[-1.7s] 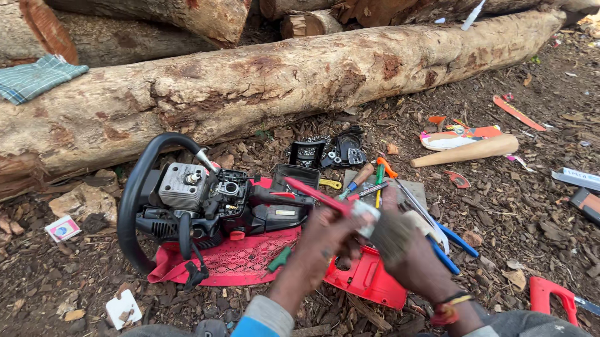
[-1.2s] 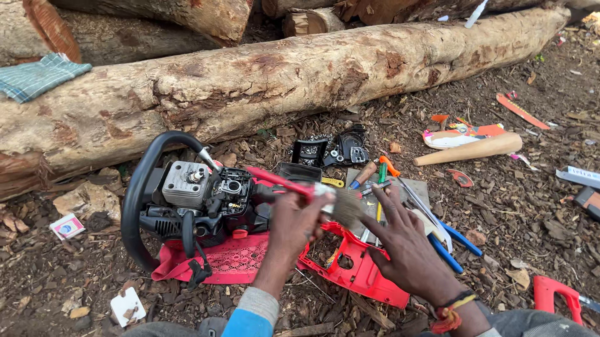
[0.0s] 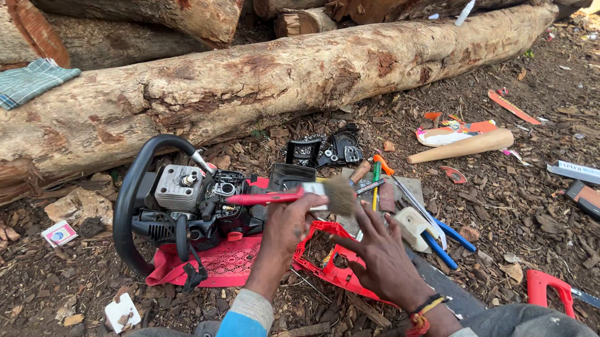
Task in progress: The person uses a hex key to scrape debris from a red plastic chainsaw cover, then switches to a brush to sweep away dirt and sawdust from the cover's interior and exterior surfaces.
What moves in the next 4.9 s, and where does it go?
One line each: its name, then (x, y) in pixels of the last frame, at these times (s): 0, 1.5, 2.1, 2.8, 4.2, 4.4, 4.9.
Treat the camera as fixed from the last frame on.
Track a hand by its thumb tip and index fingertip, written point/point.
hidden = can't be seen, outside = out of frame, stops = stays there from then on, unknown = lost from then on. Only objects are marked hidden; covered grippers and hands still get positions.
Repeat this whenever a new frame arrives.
red-handled paintbrush: (293, 196) (325, 227) (336, 225) (420, 314) (401, 225) (428, 218) (444, 207)
red plastic chainsaw cover: (336, 260) (336, 260) (336, 260) (336, 260) (336, 260) (358, 263) (360, 222)
left hand: (318, 203)/(317, 208) (331, 232)/(317, 255) (348, 236)/(353, 243) (415, 336)/(400, 329) (356, 254)/(345, 239) (343, 256)/(329, 238) (336, 210)/(339, 217)
right hand: (351, 268)/(332, 234) (393, 198)/(385, 172) (419, 197)/(374, 190) (437, 211)/(396, 194) (394, 213)/(381, 210) (415, 209)/(407, 201) (429, 194)/(424, 186)

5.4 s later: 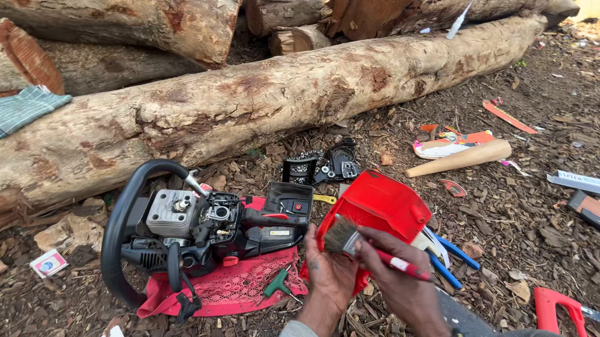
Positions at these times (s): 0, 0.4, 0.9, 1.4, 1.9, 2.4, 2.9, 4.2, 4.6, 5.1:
red-handled paintbrush: (375, 253) (391, 253) (421, 244) (411, 250) (405, 251) (415, 250) (405, 253) (413, 241) (426, 249) (428, 227)
red plastic chainsaw cover: (373, 217) (382, 204) (357, 215) (385, 207) (361, 212) (350, 212) (358, 206) (282, 238) (316, 262) (366, 271)
left hand: (308, 224)/(343, 216) (316, 222)/(348, 210) (307, 215)/(334, 207) (325, 219)/(346, 211) (315, 216)/(336, 211) (306, 204)/(321, 196) (307, 202)/(320, 188) (294, 215)/(303, 213) (318, 216)/(340, 212) (340, 223)/(372, 235)
right hand: (365, 246)/(362, 230) (375, 242)/(376, 227) (405, 229)/(419, 201) (396, 234)/(412, 211) (384, 245)/(379, 223) (393, 239)/(388, 230) (383, 245)/(380, 236) (395, 231)/(383, 225) (395, 230)/(375, 239) (415, 224)/(406, 219)

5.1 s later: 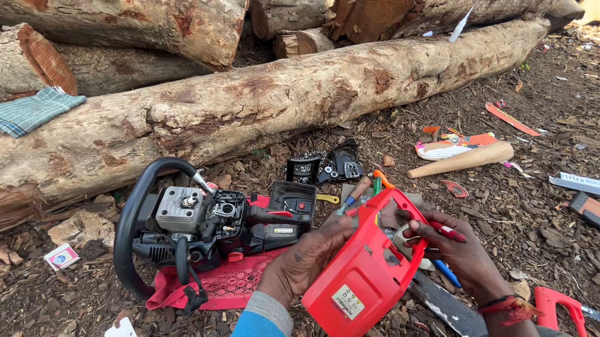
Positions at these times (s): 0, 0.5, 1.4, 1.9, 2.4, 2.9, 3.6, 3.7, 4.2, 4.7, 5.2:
red-handled paintbrush: (429, 227) (453, 216) (412, 245) (392, 261) (391, 269) (410, 244) (424, 247) (424, 242) (402, 256) stops
red plastic chainsaw cover: (367, 267) (335, 234) (341, 241) (335, 233) (316, 228) (325, 233) (313, 220) (318, 221) (333, 241) (335, 250) (334, 252)
left hand: (342, 221)/(374, 233) (324, 216)/(346, 220) (320, 214)/(349, 217) (318, 210)/(341, 212) (283, 207)/(321, 207) (291, 210)/(318, 212) (277, 203)/(293, 206) (281, 204)/(296, 207) (297, 217)/(313, 222) (301, 220)/(318, 239) (301, 221)/(317, 238)
right hand: (417, 224)/(407, 219) (467, 202)/(446, 183) (389, 234)/(387, 204) (378, 257)/(370, 235) (379, 263)/(369, 248) (398, 235)/(386, 234) (413, 235)/(399, 240) (414, 229)/(402, 233) (381, 238)/(372, 253) (377, 237)/(367, 253) (378, 235)/(365, 251)

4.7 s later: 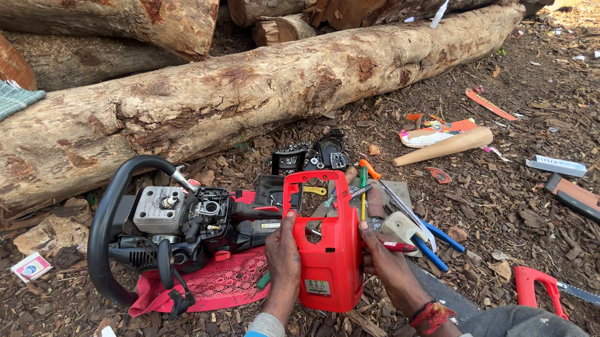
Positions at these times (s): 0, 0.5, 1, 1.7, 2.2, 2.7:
red-handled paintbrush: (389, 246) (389, 246) (390, 246) (360, 235) (407, 186) (368, 239)
red plastic chainsaw cover: (324, 242) (323, 244) (324, 245) (322, 224) (332, 215) (332, 206)
left hand: (288, 214)/(307, 232) (289, 214)/(305, 231) (286, 215)/(301, 233) (306, 208)/(311, 207) (287, 195)/(295, 190) (272, 212)/(284, 223)
right hand: (365, 227)/(356, 243) (366, 225)/(353, 241) (363, 225)/(350, 239) (343, 247)/(342, 233) (389, 177)/(384, 158) (347, 233)/(342, 224)

